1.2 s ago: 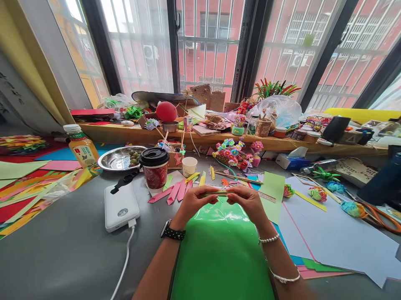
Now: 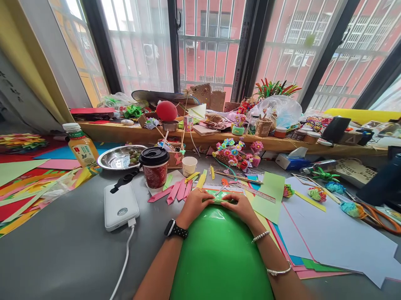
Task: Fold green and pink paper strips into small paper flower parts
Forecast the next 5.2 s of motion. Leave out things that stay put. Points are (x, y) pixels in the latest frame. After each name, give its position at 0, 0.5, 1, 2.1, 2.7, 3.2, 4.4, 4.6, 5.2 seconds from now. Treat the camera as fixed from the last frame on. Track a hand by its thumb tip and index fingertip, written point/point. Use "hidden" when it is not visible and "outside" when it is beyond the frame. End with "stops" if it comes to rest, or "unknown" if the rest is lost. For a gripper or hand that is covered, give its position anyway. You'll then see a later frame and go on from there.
left hand: (214, 202)/(216, 199) (213, 203)/(216, 199) (213, 204)/(217, 199) (212, 205)/(212, 199) (211, 205)/(211, 199) (211, 205)/(210, 202) (205, 206)/(207, 205) stops

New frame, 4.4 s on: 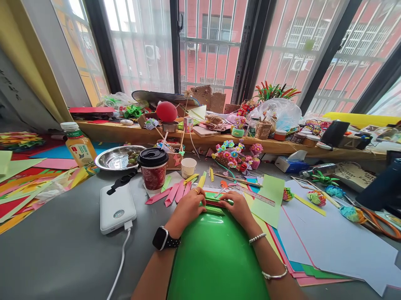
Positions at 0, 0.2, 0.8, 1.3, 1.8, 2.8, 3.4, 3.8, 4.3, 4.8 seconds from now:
left hand: (204, 209)/(206, 208) (204, 209)/(205, 207) (204, 209)/(205, 206) (207, 208)/(210, 208) (209, 207)/(211, 210) (209, 208)/(215, 203) (207, 208)/(211, 198) (206, 204)/(211, 205) (203, 208)/(213, 203) (206, 211)/(211, 194)
right hand: (219, 202)/(218, 201) (219, 203)/(218, 201) (221, 201)/(218, 202) (223, 201)/(219, 203) (222, 204)/(218, 208) (221, 207)/(218, 210) (222, 210)/(218, 209) stops

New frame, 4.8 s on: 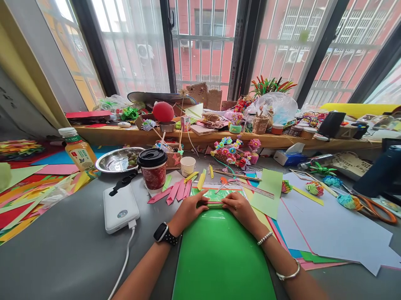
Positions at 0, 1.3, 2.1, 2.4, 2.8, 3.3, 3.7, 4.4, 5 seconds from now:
stack of folded green and pink paper strips: (215, 205) (218, 205) (222, 205) (222, 204) (223, 191) (219, 191) (213, 188) (214, 191) (215, 193)
left hand: (206, 207)/(211, 190) (211, 206)/(213, 205) (217, 206)/(221, 202) (217, 206)/(219, 207) (223, 194)/(226, 200) (219, 193)/(224, 199) (212, 192)/(216, 188) (213, 191)/(218, 188) (214, 190)/(215, 192)
right hand: (223, 205)/(219, 203) (228, 207)/(224, 205) (226, 207)/(222, 205) (228, 205)/(222, 203) (230, 195)/(229, 188) (223, 191)/(223, 194) (212, 187)/(214, 191) (215, 187)/(216, 182) (227, 182)/(228, 177)

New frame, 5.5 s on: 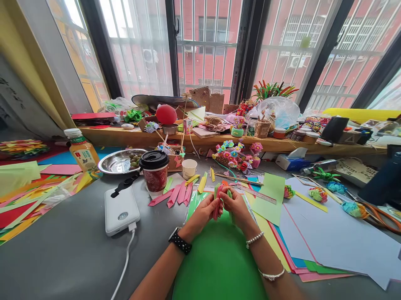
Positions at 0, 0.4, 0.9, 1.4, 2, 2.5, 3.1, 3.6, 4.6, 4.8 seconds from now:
left hand: (221, 198)/(222, 201) (221, 202)/(225, 203) (220, 205)/(224, 211) (220, 199)/(220, 203) (229, 203)/(227, 212) (229, 206)/(229, 214) (227, 207)/(229, 209) (226, 205)/(231, 200) (218, 206)/(221, 210) (218, 206)/(220, 210)
right hand: (219, 192)/(223, 195) (219, 195)/(224, 197) (217, 197)/(218, 196) (227, 186)/(224, 183) (229, 185)/(221, 184) (228, 186)/(220, 188) (227, 186)/(215, 192) (225, 187)/(219, 196) (219, 193)/(219, 198) (218, 194)/(219, 198)

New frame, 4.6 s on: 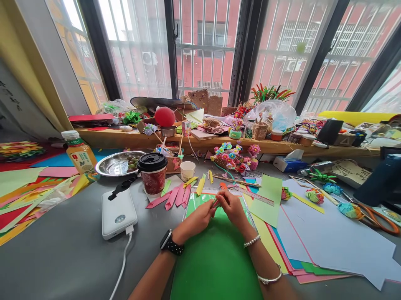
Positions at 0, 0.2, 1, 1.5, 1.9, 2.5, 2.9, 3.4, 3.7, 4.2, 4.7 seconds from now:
left hand: (216, 209)/(219, 212) (216, 208)/(218, 213) (216, 203)/(217, 193) (213, 198)/(215, 195) (213, 202)/(214, 200) (214, 210)/(216, 207) (209, 213)/(216, 206) (209, 212)/(217, 205) (209, 212)/(213, 206) (208, 211)/(213, 211) (216, 211)/(216, 215)
right hand: (217, 195)/(217, 200) (216, 196)/(217, 200) (226, 189)/(223, 194) (223, 190)/(226, 198) (217, 212)/(216, 201) (220, 212)/(218, 209) (219, 211)/(217, 208) (220, 211)/(218, 209) stops

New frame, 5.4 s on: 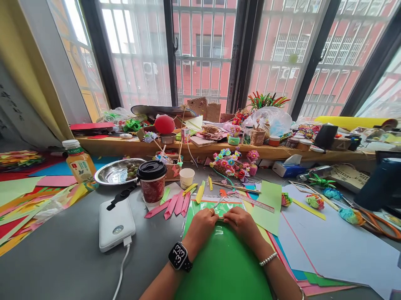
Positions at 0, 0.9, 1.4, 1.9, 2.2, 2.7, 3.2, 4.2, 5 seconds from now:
left hand: (216, 218)/(218, 222) (220, 219)/(222, 219) (215, 215)/(222, 210) (221, 221)/(217, 216) (218, 220)/(216, 220) (222, 219)/(218, 217) (222, 220)/(217, 222) stops
right hand: (225, 218)/(222, 219) (225, 214)/(224, 213) (226, 213)/(226, 213) (226, 213)/(226, 213) (226, 213)/(227, 215) (223, 213)/(224, 215) (222, 213)/(224, 217) (239, 180)/(235, 183) (247, 177)/(244, 177)

